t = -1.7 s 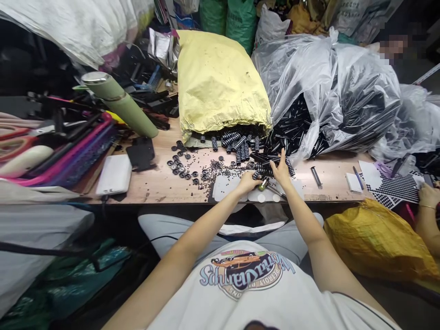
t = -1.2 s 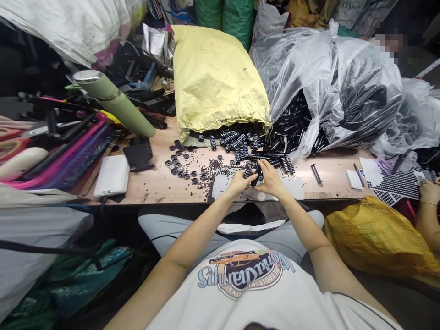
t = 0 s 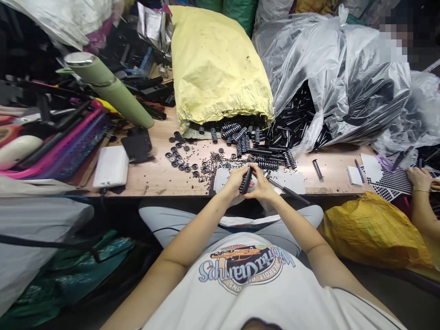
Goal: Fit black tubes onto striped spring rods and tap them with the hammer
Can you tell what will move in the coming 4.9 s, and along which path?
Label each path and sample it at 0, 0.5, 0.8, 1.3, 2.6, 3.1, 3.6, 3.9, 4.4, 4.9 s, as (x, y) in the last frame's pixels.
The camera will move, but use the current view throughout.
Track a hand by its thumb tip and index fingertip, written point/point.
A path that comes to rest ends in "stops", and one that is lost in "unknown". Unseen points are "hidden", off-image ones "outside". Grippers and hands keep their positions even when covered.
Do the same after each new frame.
small hammer with yellow-green head: (285, 190) (285, 190) (280, 185) (273, 181) hidden (286, 188) stops
black plastic tube: hidden hidden hidden hidden (265, 169) (256, 189) (261, 186) (259, 186) (246, 181) (247, 181)
striped spring rod: hidden hidden hidden hidden hidden (241, 142) (241, 155) (241, 164) (241, 182) (244, 183)
left hand: (249, 167)/(252, 171) (252, 184)/(254, 173) (247, 186)/(256, 179) (255, 188)/(259, 178) (263, 173)/(258, 179) (239, 151)/(236, 146) (238, 171)/(235, 162) (237, 162)/(239, 160) (244, 166)/(248, 169) (251, 171)/(253, 170)
right hand: (241, 196)/(249, 162) (245, 191)/(252, 169) (279, 186)/(282, 185) (271, 187)/(271, 192) (257, 179)/(269, 157) (249, 202)/(259, 174) (254, 197)/(262, 172) (255, 200)/(260, 172) (242, 200)/(249, 164) (241, 193)/(249, 165)

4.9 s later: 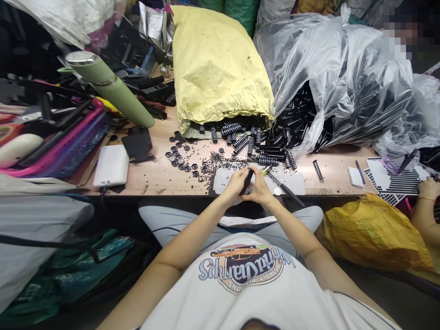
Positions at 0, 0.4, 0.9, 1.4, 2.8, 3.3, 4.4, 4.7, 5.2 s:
small hammer with yellow-green head: (283, 188) (280, 184) (268, 181) (267, 181) hidden (284, 190) (284, 190) (284, 190) (283, 179)
black plastic tube: hidden hidden hidden hidden (257, 173) (248, 190) (250, 177) stops
striped spring rod: hidden hidden hidden hidden (241, 146) (243, 140) (246, 180) hidden hidden
left hand: (251, 171)/(253, 170) (248, 183)/(253, 177) (255, 189)/(256, 176) (253, 183)/(257, 176) (258, 168)/(255, 174) (247, 144)/(247, 138) (253, 161)/(257, 167) (255, 178)/(256, 167) (247, 182)/(254, 176)
right hand: (241, 193)/(249, 166) (276, 182)/(279, 181) (265, 187)/(265, 191) (267, 184)/(268, 189) (254, 187)/(256, 165) (244, 208)/(247, 173) (243, 194)/(253, 160) (248, 185)/(255, 165) (279, 183)/(278, 186)

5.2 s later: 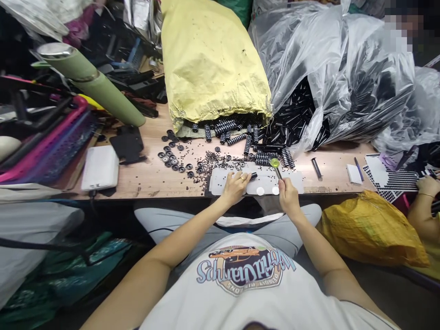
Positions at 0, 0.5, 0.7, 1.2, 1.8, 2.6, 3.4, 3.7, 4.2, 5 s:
small hammer with yellow-green head: (280, 179) (246, 189) (256, 180) (276, 185) stops
black plastic tube: hidden hidden hidden hidden (264, 145) (269, 171) (252, 177) (245, 179) stops
striped spring rod: hidden hidden hidden (247, 132) (248, 150) (246, 174) (238, 177) (240, 179) (242, 181) hidden
left hand: (244, 181)/(252, 175) (256, 189)/(256, 174) (252, 184)/(254, 178) (250, 144)/(251, 134) (258, 151)/(255, 149) (243, 177)/(245, 175) (243, 161)/(248, 161) (244, 162)/(249, 161) (249, 163)/(250, 168) (241, 181)/(248, 175)
right hand: (277, 182)/(276, 185) (248, 191)/(251, 190) (256, 185)/(258, 187) (280, 157)/(274, 154) (260, 155)/(259, 152) (263, 171)/(263, 167) (245, 194)/(254, 157) (239, 195)/(245, 161) (240, 198)/(248, 161) (269, 184)/(272, 180)

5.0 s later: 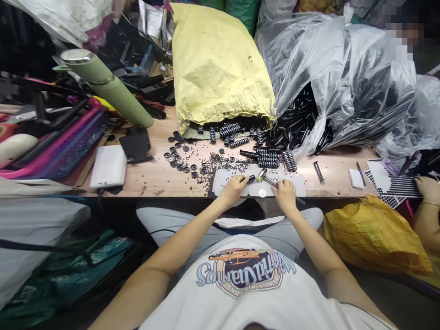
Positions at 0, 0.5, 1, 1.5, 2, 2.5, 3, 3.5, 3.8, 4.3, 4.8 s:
small hammer with yellow-green head: (277, 186) (272, 181) (262, 183) (286, 188) (286, 188) (286, 188) (286, 188) (286, 188) (286, 188) (282, 185) (269, 185)
black plastic tube: (249, 154) (249, 154) (249, 154) (254, 160) (248, 184) (247, 189) (255, 178) (249, 179) (246, 180) (251, 179) (250, 178)
striped spring rod: hidden hidden hidden (239, 141) (239, 140) (235, 158) (237, 174) (244, 181) (244, 183) hidden hidden
left hand: (244, 182)/(251, 177) (256, 190)/(259, 177) unknown
right hand: (271, 186)/(275, 182) (269, 187)/(268, 192) (265, 185)/(267, 189) (270, 178)/(275, 169) (246, 196)/(250, 169) (242, 199)/(248, 174) (248, 195)/(259, 160) (243, 196)/(250, 161) (240, 195)/(251, 163) (264, 185)/(270, 175) (269, 188)/(269, 193)

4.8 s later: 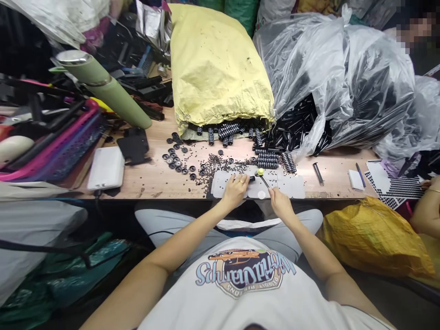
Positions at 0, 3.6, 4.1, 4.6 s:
left hand: (249, 186)/(253, 176) (237, 182)/(232, 170) stops
right hand: (269, 189)/(269, 194) (247, 120)/(252, 116) unknown

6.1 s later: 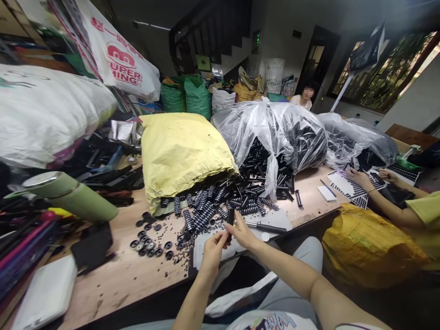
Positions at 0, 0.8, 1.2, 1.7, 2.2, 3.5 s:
black plastic tube: (230, 218) (247, 270) hidden hidden hidden hidden
white woven sack: (237, 289) (237, 289) (251, 281) (236, 280) (240, 295) (240, 293)
left hand: (231, 232)/(231, 237) (245, 272)/(247, 272) (250, 308)/(250, 293) (222, 299)/(224, 295) (242, 319)/(238, 299) (209, 221)/(213, 221)
right hand: (223, 231)/(225, 210) (242, 286)/(247, 246) (249, 250)/(253, 221) (262, 278)/(261, 277) (254, 270)/(255, 263) (237, 257)/(226, 244)

